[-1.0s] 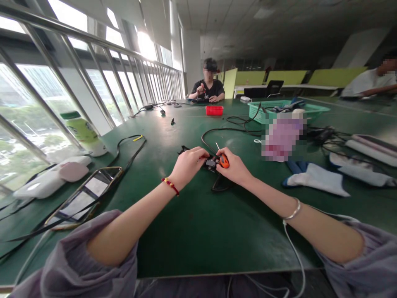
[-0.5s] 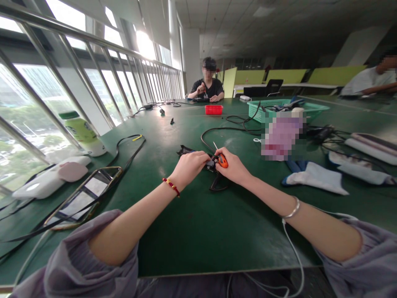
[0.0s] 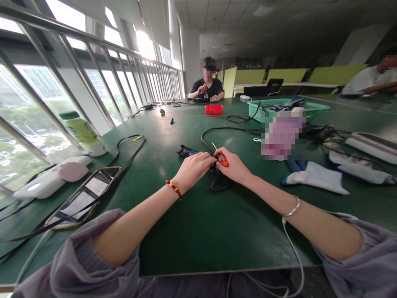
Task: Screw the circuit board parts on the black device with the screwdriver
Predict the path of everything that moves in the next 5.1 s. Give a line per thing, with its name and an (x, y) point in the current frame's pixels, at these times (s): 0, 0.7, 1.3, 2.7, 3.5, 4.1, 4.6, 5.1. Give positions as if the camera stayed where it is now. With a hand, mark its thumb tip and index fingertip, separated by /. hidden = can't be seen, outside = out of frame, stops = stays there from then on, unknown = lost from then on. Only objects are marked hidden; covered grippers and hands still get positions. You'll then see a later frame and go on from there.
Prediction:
orange-handled screwdriver: (222, 159) (227, 151) (243, 143) (237, 151) (234, 153) (237, 155) (236, 155) (233, 152)
left hand: (212, 164)/(215, 163) (211, 166)/(211, 166) (214, 167)/(211, 169) (210, 169)/(211, 155) stops
right hand: (218, 164)/(215, 157) (222, 156)/(224, 148) (237, 142)/(242, 144) (229, 152)/(234, 152) (229, 152)/(230, 147) (228, 150)/(231, 149) (228, 151)/(230, 148) (228, 154)/(230, 141)

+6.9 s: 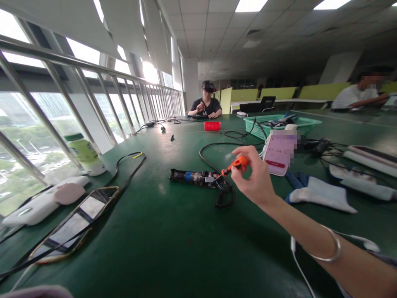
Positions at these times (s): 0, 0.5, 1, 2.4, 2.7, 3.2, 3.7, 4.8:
orange-handled screwdriver: (235, 166) (237, 172) (237, 168) (218, 195) (218, 196) (228, 176) (237, 170) (232, 175)
black cylindrical corded device with circuit board: (198, 178) (198, 178) (198, 178) hidden (138, 169) (147, 153) (208, 177) (205, 177)
right hand: (230, 168)/(231, 158) (225, 167)/(229, 165) (227, 168)/(232, 157) (217, 202)/(209, 199) (217, 203)/(209, 199) (222, 180)/(218, 173) (229, 173)/(228, 168) (227, 182)/(225, 173)

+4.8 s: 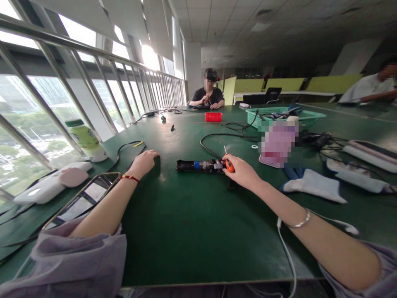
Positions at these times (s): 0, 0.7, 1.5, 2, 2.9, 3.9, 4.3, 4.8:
left hand: (151, 159)/(160, 157) (151, 163)/(155, 166) (202, 181)/(207, 181) (206, 165)/(211, 164) (204, 169)/(208, 169) (214, 168)/(215, 168) (212, 169)/(213, 170) (213, 170)/(213, 171)

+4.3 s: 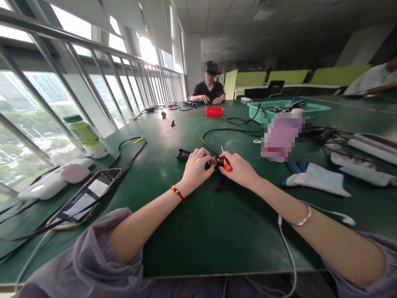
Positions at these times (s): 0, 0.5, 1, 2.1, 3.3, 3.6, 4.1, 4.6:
orange-handled screwdriver: (226, 164) (229, 158) (247, 146) (241, 153) (240, 157) (239, 147) (241, 157) (240, 156)
left hand: (214, 164)/(214, 165) (214, 165)/(215, 166) (210, 166)/(216, 161) (210, 168)/(208, 156) stops
right hand: (221, 169)/(219, 160) (223, 159)/(224, 153) (239, 139)/(243, 145) (233, 148)/(238, 153) (231, 152)/(235, 141) (230, 154)/(239, 132) (230, 152)/(235, 143) (228, 154)/(230, 150)

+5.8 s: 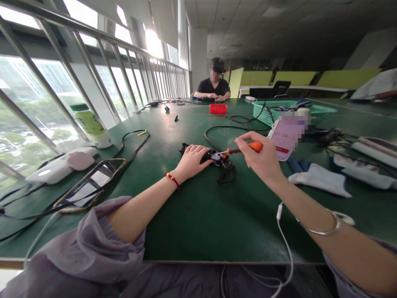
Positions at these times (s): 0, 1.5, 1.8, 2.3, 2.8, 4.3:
orange-handled screwdriver: (246, 148) (243, 153) (234, 143) (249, 153) (247, 152) (245, 152)
right hand: (235, 141)/(238, 142) (229, 148)/(236, 139) (228, 151)/(241, 128) (240, 146)/(246, 156) (237, 146)/(243, 155) (228, 149)/(237, 142)

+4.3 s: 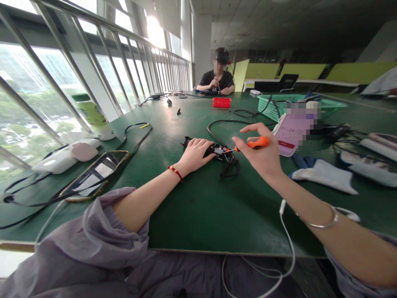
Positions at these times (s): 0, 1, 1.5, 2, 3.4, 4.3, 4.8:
orange-handled screwdriver: (252, 144) (252, 145) (229, 158) (220, 171) (235, 153) stops
black cylindrical corded device with circuit board: (209, 148) (209, 148) (194, 146) (135, 132) (205, 145) stops
left hand: (215, 154)/(215, 146) (211, 149)/(212, 141) (197, 150)/(191, 147) (147, 133)/(134, 126) (186, 137)/(185, 136) (161, 139)/(169, 136) (164, 146)/(166, 148)
right hand: (234, 141)/(243, 134) (237, 140)/(245, 128) (221, 159)/(219, 152) (214, 178)/(207, 169) (231, 160)/(227, 148) (235, 162)/(227, 150) (233, 158)/(228, 147)

